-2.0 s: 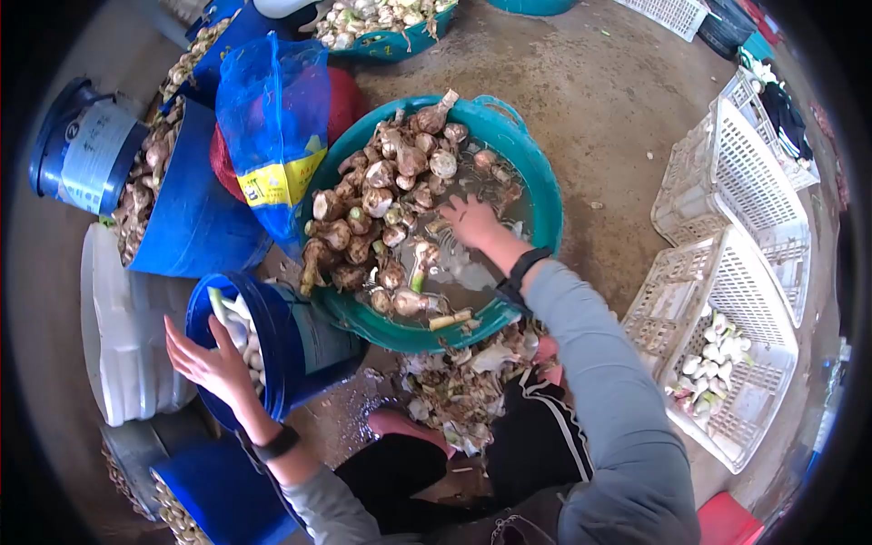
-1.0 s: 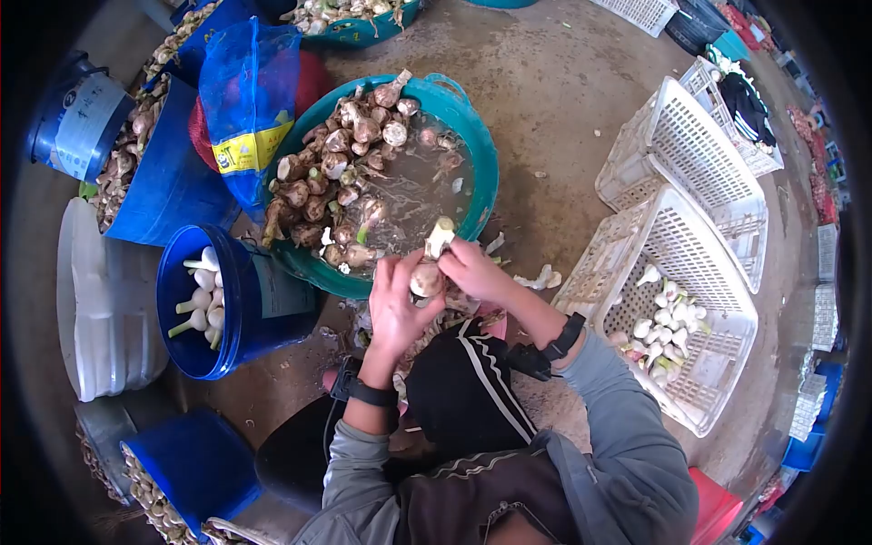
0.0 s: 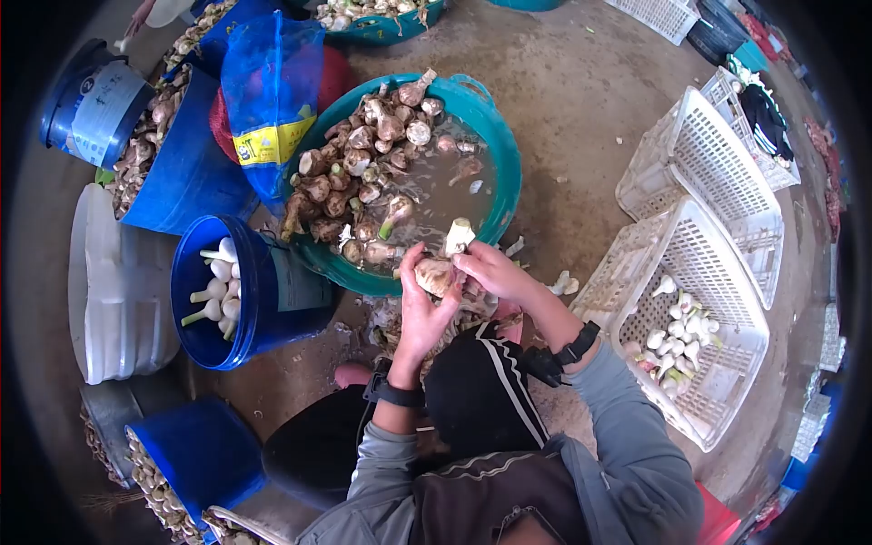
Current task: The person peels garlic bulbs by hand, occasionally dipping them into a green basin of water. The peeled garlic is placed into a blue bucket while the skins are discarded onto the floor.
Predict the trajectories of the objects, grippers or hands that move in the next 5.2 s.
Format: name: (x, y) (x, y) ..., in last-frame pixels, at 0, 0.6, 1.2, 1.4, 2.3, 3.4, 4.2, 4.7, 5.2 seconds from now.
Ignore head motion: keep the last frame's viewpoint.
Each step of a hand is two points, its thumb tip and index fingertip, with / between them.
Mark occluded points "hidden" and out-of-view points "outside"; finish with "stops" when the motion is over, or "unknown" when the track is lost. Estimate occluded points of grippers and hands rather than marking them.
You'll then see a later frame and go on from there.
purple-tinged garlic bulb: (436, 274) (434, 282) (436, 276) (438, 263) (496, 239) (434, 259) (469, 237) (683, 305) (683, 305)
left hand: (458, 289)/(423, 247) (411, 257)/(430, 243) (404, 252)/(433, 248) (461, 271)/(414, 232) (440, 261)/(439, 257) (409, 244)/(423, 233) (457, 201)/(470, 183) (567, 311)/(576, 292) (543, 317)/(546, 308)
right hand: (454, 257)/(452, 264) (455, 270)/(442, 252) (457, 268)/(449, 252) (456, 255)/(447, 256) (469, 242)/(454, 236) (475, 217)/(469, 229) (490, 284)/(487, 278) (442, 266)/(443, 264) (449, 274)/(454, 268)

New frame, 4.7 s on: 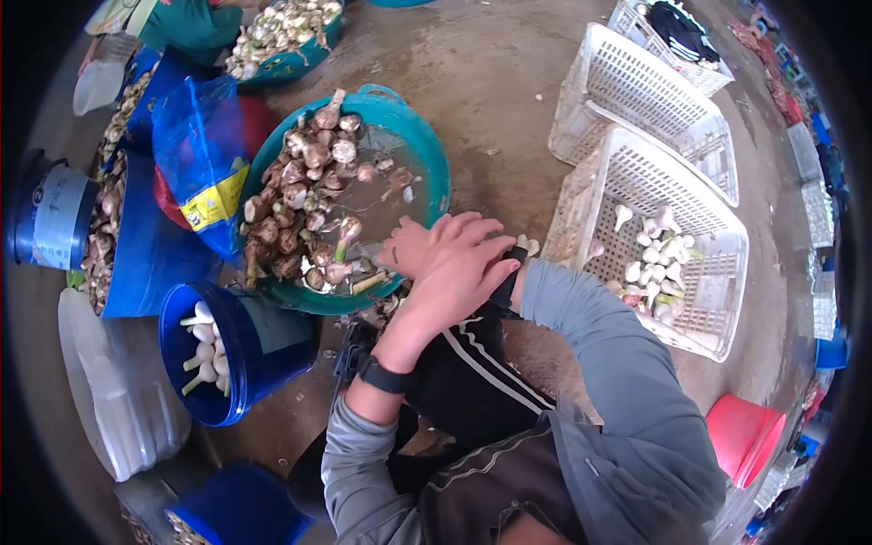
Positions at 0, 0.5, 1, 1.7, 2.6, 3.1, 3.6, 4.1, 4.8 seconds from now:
left hand: (507, 266)/(511, 246) (482, 278)/(482, 269) (483, 255)/(483, 244) (489, 272)/(471, 255) (484, 278)/(471, 259) (486, 289)/(476, 264) (484, 304)/(470, 278) (500, 265)/(488, 255) (357, 268)/(352, 259)
right hand: (396, 266)/(397, 264) (399, 270)/(403, 264) (398, 268)/(395, 266) (373, 215)/(372, 218) (424, 162)/(417, 160) (446, 159)/(445, 154) (405, 191)/(401, 189) (379, 258)/(376, 257) (375, 166)/(369, 162)

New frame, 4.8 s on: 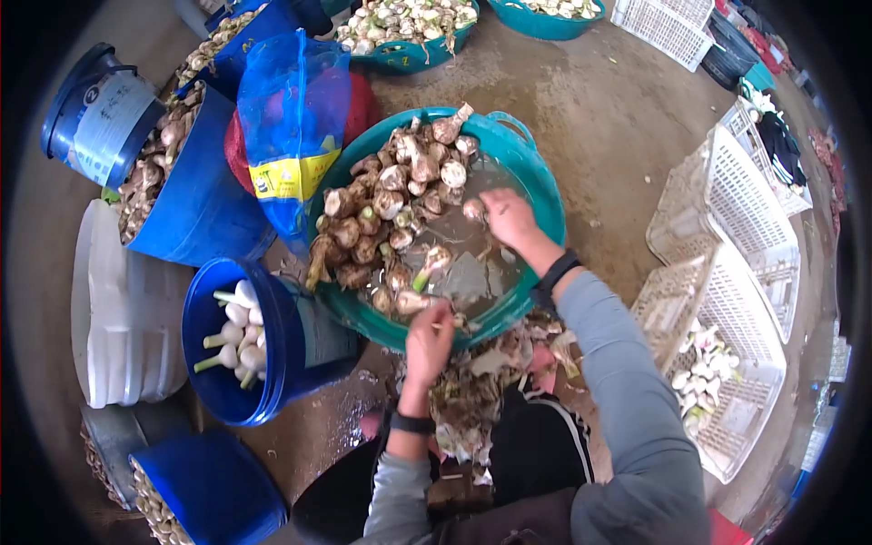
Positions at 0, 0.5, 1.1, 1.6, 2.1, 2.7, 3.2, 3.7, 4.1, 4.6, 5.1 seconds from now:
small garlic bulb: (474, 210) (472, 280) (509, 329) (496, 329) (495, 336) (501, 342) (481, 333) hidden hidden hidden hidden
garlic bulb with green stalk: (436, 259) (436, 259) (436, 259) (436, 259) (436, 259) (436, 259) (436, 259) (456, 263) (458, 287) (487, 331) (486, 316)
left hand: (448, 317)/(444, 304) (481, 297)/(466, 259) (524, 348)/(499, 315) (510, 338)/(496, 300) (482, 338)/(496, 322) (493, 344)/(493, 318) (455, 322)/(475, 314) (539, 314)/(538, 286) (470, 303)/(437, 267) (505, 355)/(487, 311) (487, 337)/(471, 309)
right hand: (492, 207)/(485, 199) (486, 275)/(474, 259) (516, 317)/(514, 314) (513, 316)/(505, 320) (528, 329)/(511, 325) (532, 299)/(527, 315) (553, 355)/(550, 344) (470, 264)/(457, 257) (455, 270)/(444, 261) (511, 317)/(499, 308) (512, 312)/(503, 312)

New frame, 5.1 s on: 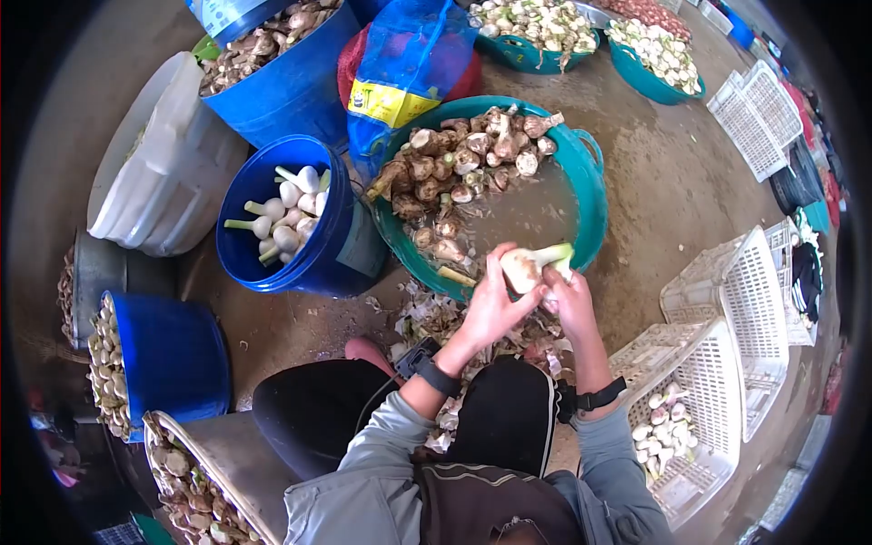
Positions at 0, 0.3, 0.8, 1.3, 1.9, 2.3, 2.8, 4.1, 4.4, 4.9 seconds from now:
garlic bulb with green stalk: (523, 268) (516, 269) (528, 277) (427, 244) hidden hidden hidden hidden hidden hidden
elongated garlic bulb: (448, 249) (448, 249) (448, 249) (454, 252) (461, 255) (497, 251) (493, 253) (484, 271) (489, 261) (500, 283)
left hand: (527, 272)/(519, 252) (521, 265)/(509, 260) (512, 272)/(520, 264) (396, 219)/(417, 212) (448, 262)/(452, 215) (516, 276)/(493, 231) (518, 284)/(494, 233) (483, 249)/(511, 262) (517, 265)/(501, 252) (498, 269)/(504, 263)
right hand: (547, 271)/(538, 270) (537, 279)/(533, 259) (574, 256)/(562, 264) (571, 305)/(569, 297) (467, 246)/(463, 230) (512, 241)/(514, 246) (525, 247)/(514, 246) (535, 275)/(524, 273) (527, 270)/(519, 253) (547, 252)/(535, 263)

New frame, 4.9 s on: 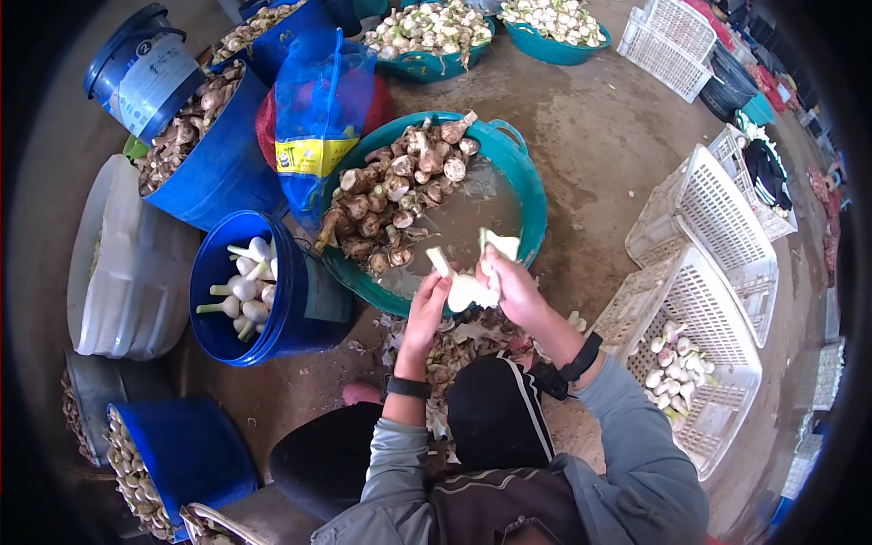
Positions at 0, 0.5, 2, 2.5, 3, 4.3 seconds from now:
large garlic bulb with green stalk: hidden hidden (435, 270) (444, 276) (410, 281) (413, 288)
left hand: (448, 279)/(453, 271) (427, 266)/(442, 259) (453, 288)/(416, 254) (458, 298)/(422, 259) (400, 273)/(404, 264) (424, 288)/(404, 268)
right hand: (486, 249)/(478, 262) (505, 317)/(506, 294) (444, 250)/(438, 260) (469, 266)/(461, 269) (491, 304)/(488, 297) (452, 272)/(448, 276)

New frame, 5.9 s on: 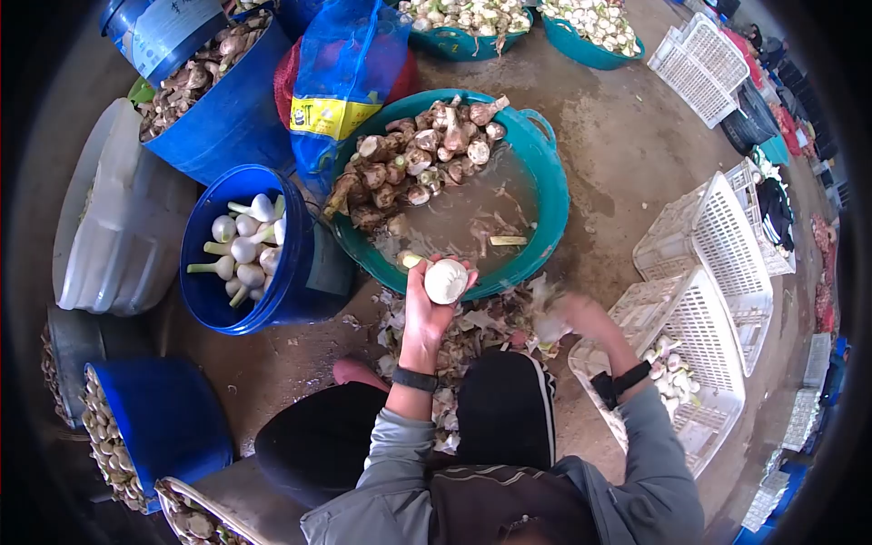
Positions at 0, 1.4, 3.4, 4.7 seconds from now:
garlic bulb with long stalk: hidden (374, 217) (406, 270) hidden
small round garlic bulb: hidden hidden (448, 256) (476, 260)
left hand: (422, 262)/(438, 255) (393, 232)/(365, 196) (389, 257)/(406, 250) (483, 276)/(474, 237)
right hand: (566, 295)/(563, 288) (383, 198)/(385, 208) (508, 324)/(514, 322) (493, 266)/(494, 251)

